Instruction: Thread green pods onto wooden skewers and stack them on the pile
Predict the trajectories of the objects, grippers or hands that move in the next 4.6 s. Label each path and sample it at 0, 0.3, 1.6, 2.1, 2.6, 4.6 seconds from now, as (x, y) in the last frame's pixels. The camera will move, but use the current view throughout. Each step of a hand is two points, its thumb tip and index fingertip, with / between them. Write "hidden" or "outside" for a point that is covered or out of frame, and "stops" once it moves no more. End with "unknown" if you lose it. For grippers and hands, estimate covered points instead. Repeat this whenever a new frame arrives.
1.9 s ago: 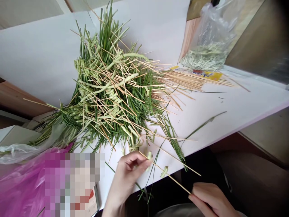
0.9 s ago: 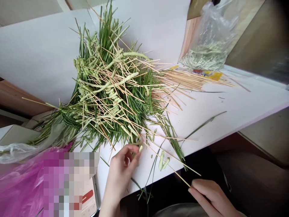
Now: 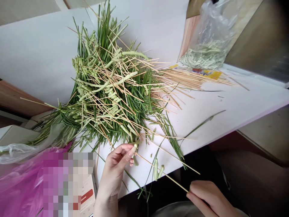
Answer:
short pale green pod piece: (135, 148) (136, 148) (138, 150) (138, 150) (137, 152) (140, 157)
left hand: (135, 151)/(135, 147) (135, 151)/(135, 148) (140, 154)/(137, 153) (139, 152)/(137, 153) (139, 152)/(137, 154) (142, 155)/(138, 159)

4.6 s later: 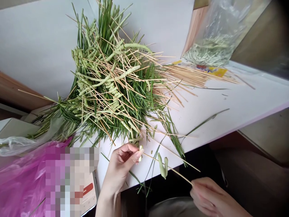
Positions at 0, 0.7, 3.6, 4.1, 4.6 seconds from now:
short pale green pod piece: (140, 153) (158, 153) hidden hidden (163, 153)
light green pod piece: hidden (134, 142) (139, 149) (156, 156) (160, 150)
left hand: (143, 151)/(139, 155) (140, 148)/(140, 147) (143, 153)/(138, 151) (157, 158)/(150, 157) (123, 147)/(121, 145)

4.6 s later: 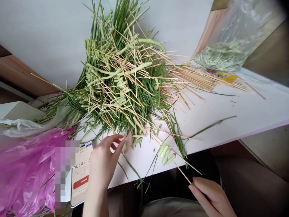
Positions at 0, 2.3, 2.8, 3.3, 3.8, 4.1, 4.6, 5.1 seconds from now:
wooden skewer with green pods: (172, 159) hidden hidden hidden (102, 63) hidden hidden hidden
left hand: (126, 141)/(124, 139) (112, 133)/(121, 138) (94, 137)/(109, 141) (86, 141)/(108, 144) (85, 143)/(109, 143) (91, 139)/(107, 138) (96, 139)/(109, 133) (98, 136)/(110, 131)

